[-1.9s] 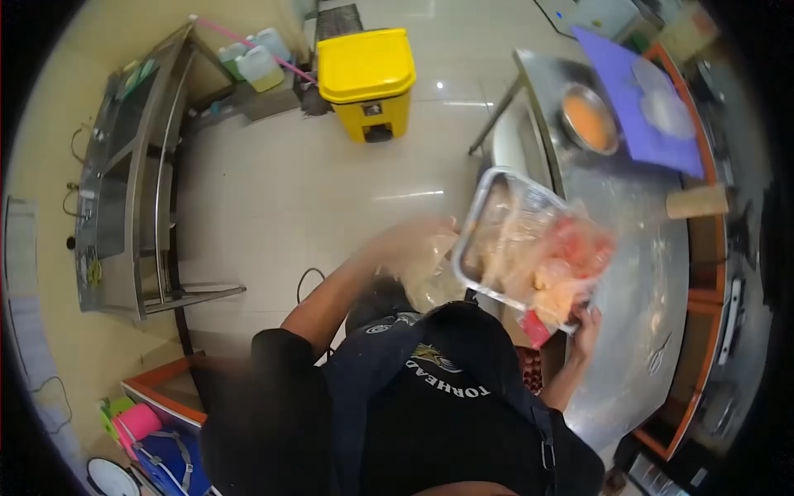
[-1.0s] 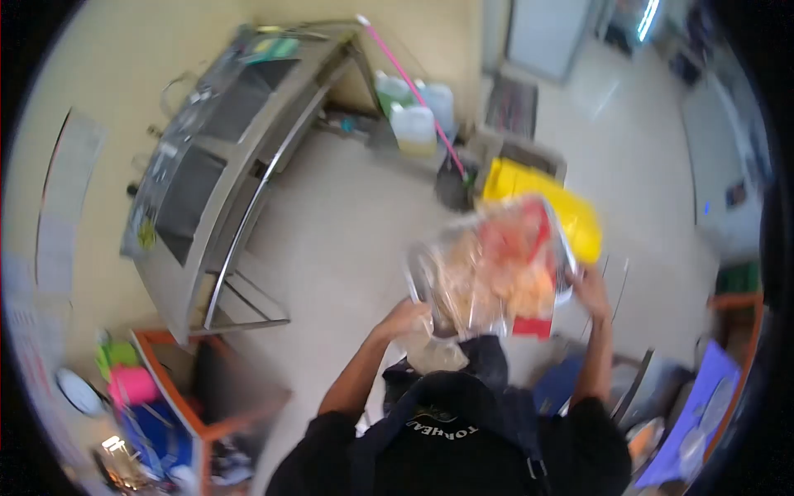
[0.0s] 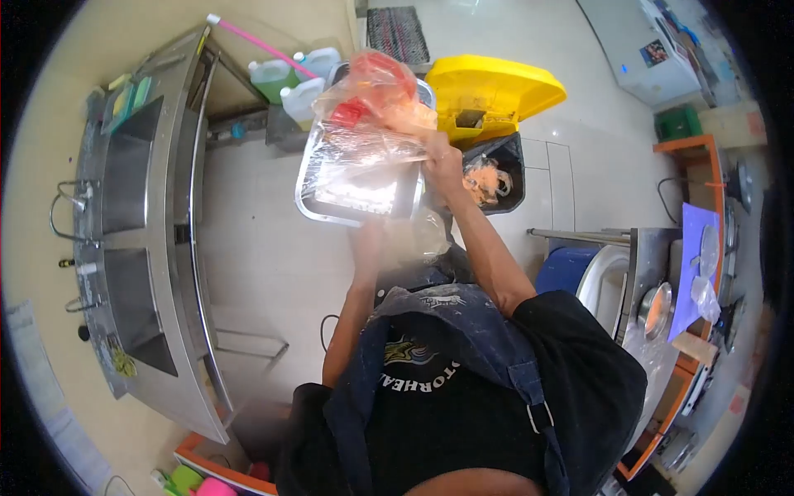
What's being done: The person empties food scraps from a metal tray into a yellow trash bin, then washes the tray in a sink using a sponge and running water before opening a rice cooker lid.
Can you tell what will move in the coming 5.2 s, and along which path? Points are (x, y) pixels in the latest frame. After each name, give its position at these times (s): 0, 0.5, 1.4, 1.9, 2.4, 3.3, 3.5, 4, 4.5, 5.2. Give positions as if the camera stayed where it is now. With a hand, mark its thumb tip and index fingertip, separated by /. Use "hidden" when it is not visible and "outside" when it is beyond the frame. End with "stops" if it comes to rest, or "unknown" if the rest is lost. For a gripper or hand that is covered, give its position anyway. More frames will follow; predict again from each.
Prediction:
rectangular metal tray: (365, 151) (434, 153) (420, 180) (436, 161) (429, 185) (430, 195) (430, 194) (433, 182) (478, 147) (460, 162)
bunch of clear and red plastic wrappers with food scraps: (375, 109) (462, 123) (459, 186) (495, 165) (471, 168) (503, 151) (513, 147) (514, 143) (493, 154) (486, 154)
translucent beige plastic bag: (416, 238) (440, 235) (403, 255) (409, 231) (412, 253) (402, 244) (404, 255) (423, 244) (492, 198) (492, 217)
left hand: (376, 218)/(372, 210) (415, 203)/(413, 204) (385, 217)/(372, 227) (400, 197)/(398, 199) (397, 221)/(398, 227) (381, 209)/(389, 214) (389, 221)/(395, 224) (405, 215)/(404, 222) (477, 173)/(458, 166) (467, 198)/(441, 189)
right hand: (425, 151)/(425, 133) (468, 177)/(475, 141) (462, 127)/(457, 122) (486, 134)/(487, 125) (473, 203)/(463, 191) (499, 195)/(489, 195) (516, 189)/(507, 189) (491, 168)/(491, 167) (493, 180)/(487, 173) (478, 139)/(477, 135)

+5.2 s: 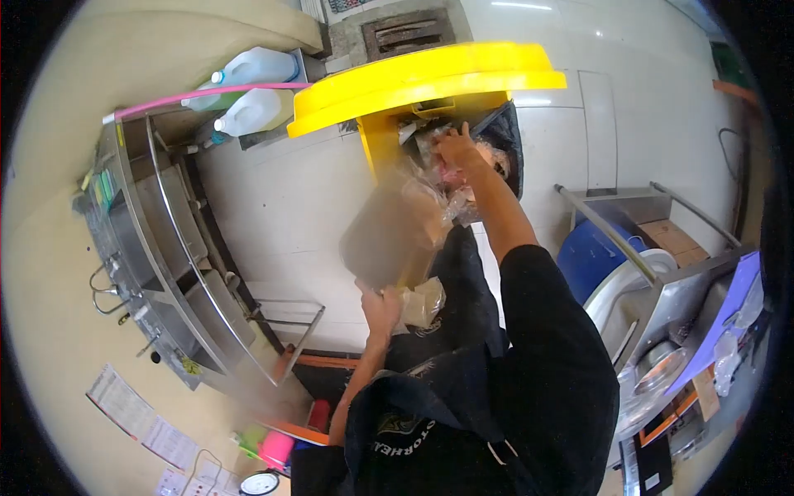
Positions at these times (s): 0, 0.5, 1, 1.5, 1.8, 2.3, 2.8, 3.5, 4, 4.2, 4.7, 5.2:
rectangular metal tray: (388, 229) (373, 238) (387, 248) (403, 256) (382, 244) (386, 231) (387, 223) (265, 313) (199, 346) (212, 313) (448, 246) (517, 352)
bunch of clear and red plastic wrappers with food scraps: (452, 171) (467, 181) (462, 183) (470, 189) (457, 189) (467, 179) (473, 171) (487, 167) stops
translucent beige plastic bag: (421, 304) (405, 313) (399, 321) (405, 326) (401, 313) (414, 298) (394, 292) (304, 356) (243, 378) (240, 359) (255, 237) (452, 169)
left hand: (387, 289)/(363, 274) (370, 301)/(347, 287) (370, 306)/(352, 287) (378, 316)/(360, 294) (368, 308)/(352, 292) (375, 289)/(362, 279) (356, 275)/(360, 268) (275, 373)/(277, 363) (229, 386)/(230, 383) (213, 351)/(214, 347) (215, 248)/(220, 226) (460, 192)/(466, 185)
right hand: (440, 153)/(439, 146) (486, 190)/(488, 168) (422, 168)/(411, 171) (459, 162)/(462, 162) (452, 183)/(439, 181) (444, 203)/(444, 186) (476, 188)/(463, 174) (458, 203)/(461, 191) (306, 226)/(322, 219) (186, 279)/(199, 273) (483, 305)/(487, 286) (499, 403)/(507, 392)

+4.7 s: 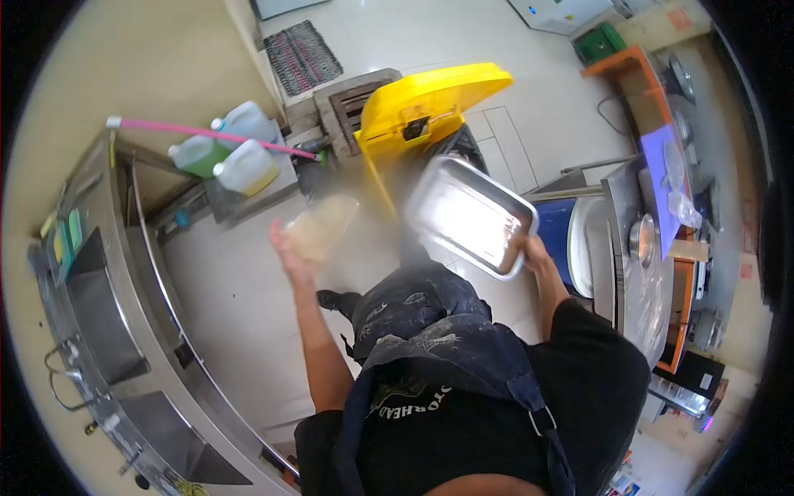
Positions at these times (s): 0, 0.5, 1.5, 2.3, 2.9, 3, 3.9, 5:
rectangular metal tray: (471, 217) (545, 301) (190, 453) hidden hidden hidden hidden hidden
translucent beige plastic bag: (323, 227) (434, 191) hidden (441, 184) stops
black bin liner bag: (455, 151) (455, 151) (455, 151) (455, 151) (455, 151) (455, 151) (484, 183) (458, 173)
left hand: (282, 235)/(279, 220) (449, 201)/(449, 197) (216, 466)/(222, 460) (178, 370)/(175, 367) (441, 192)/(435, 191) (435, 186)/(432, 189) (412, 163)/(422, 173) (395, 167)/(395, 141)
right hand: (516, 242)/(510, 233) (562, 338)/(560, 331) (309, 312)/(308, 297) (446, 285)/(449, 271) (466, 240)/(463, 243) (463, 235)/(459, 238) (421, 154)/(423, 158) (483, 184)/(505, 200)

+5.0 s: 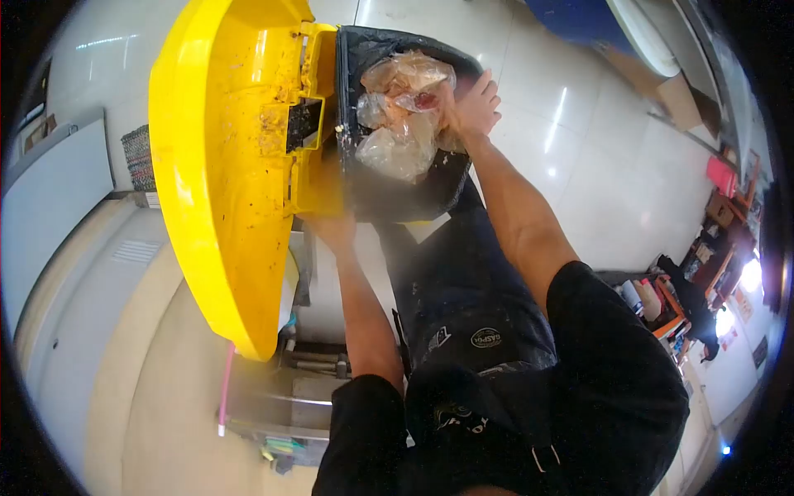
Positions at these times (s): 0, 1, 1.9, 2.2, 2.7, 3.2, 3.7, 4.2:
left hand: (344, 206)/(308, 195) (324, 223)/(317, 222) (372, 188)/(371, 184) (374, 200)/(374, 193) (360, 209)/(363, 200) (329, 235)/(323, 225) (317, 226)/(315, 224) (319, 227)/(319, 232)
right hand: (445, 91)/(492, 76) (459, 150)/(484, 142) (484, 150)/(468, 159) (487, 148)/(476, 162) (495, 146)/(487, 162) (495, 147)/(482, 158) (447, 157)/(444, 150) (445, 169)/(441, 163)

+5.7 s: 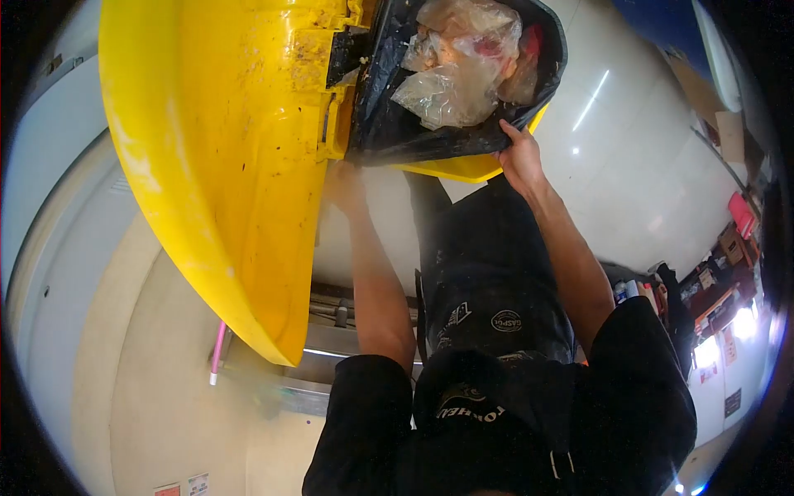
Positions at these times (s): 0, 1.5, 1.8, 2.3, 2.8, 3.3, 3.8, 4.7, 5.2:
left hand: (347, 166)/(345, 164) (448, 170)/(447, 160) (462, 169)/(456, 157) (453, 167)/(445, 158) (451, 178)/(438, 175) (480, 145)/(471, 161) (467, 134)/(458, 152) (473, 183)/(476, 171) (462, 185)/(463, 189)
right hand: (506, 120)/(499, 108) (521, 145)/(508, 136) (518, 141)/(505, 132) (508, 106)/(507, 126) (491, 175)/(487, 163) (492, 168)/(505, 164) (506, 162)/(520, 163) (518, 186)/(513, 160) (512, 206)/(504, 175)

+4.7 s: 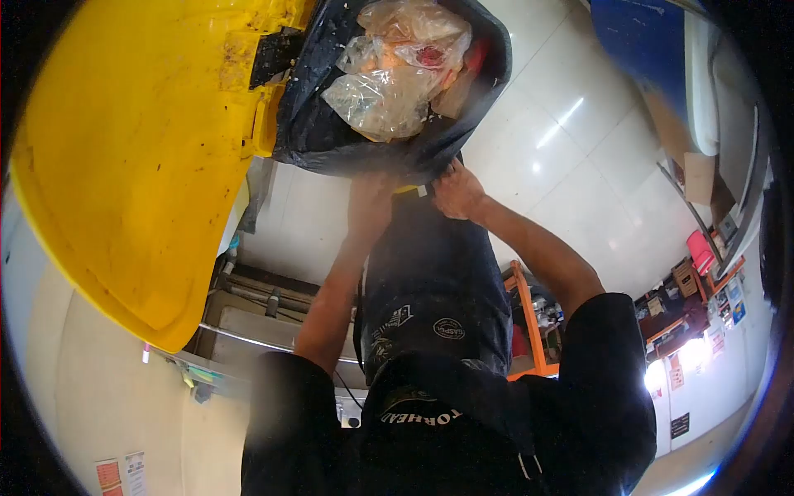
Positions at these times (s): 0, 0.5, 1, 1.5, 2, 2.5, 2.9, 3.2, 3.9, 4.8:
yellow trash bin lid: (136, 149) (136, 149) (136, 149) (136, 149) (136, 149) (136, 149) (136, 149) (136, 149) (136, 149) (165, 155)
black bin liner bag: (391, 87) (381, 97) (383, 91) (366, 94) (368, 99) (366, 92) (378, 88) (386, 82) (391, 73) (301, 402)
left hand: (389, 193)/(392, 181) (383, 192)/(384, 197) (373, 171)/(367, 164) (389, 187)/(395, 186) (392, 188)/(392, 188) (392, 183)/(392, 187) (388, 193)/(382, 204) (388, 191)/(386, 197) (384, 192)/(385, 188) (336, 296)/(341, 290)
right hand: (438, 200)/(439, 173) (429, 219)/(425, 187) (428, 218)/(421, 199) (413, 183)/(409, 171) (415, 193)/(410, 180) (425, 195)/(418, 183) (429, 208)/(425, 196) (435, 204)/(423, 185) (443, 188)/(435, 176) (132, 381)/(88, 389)

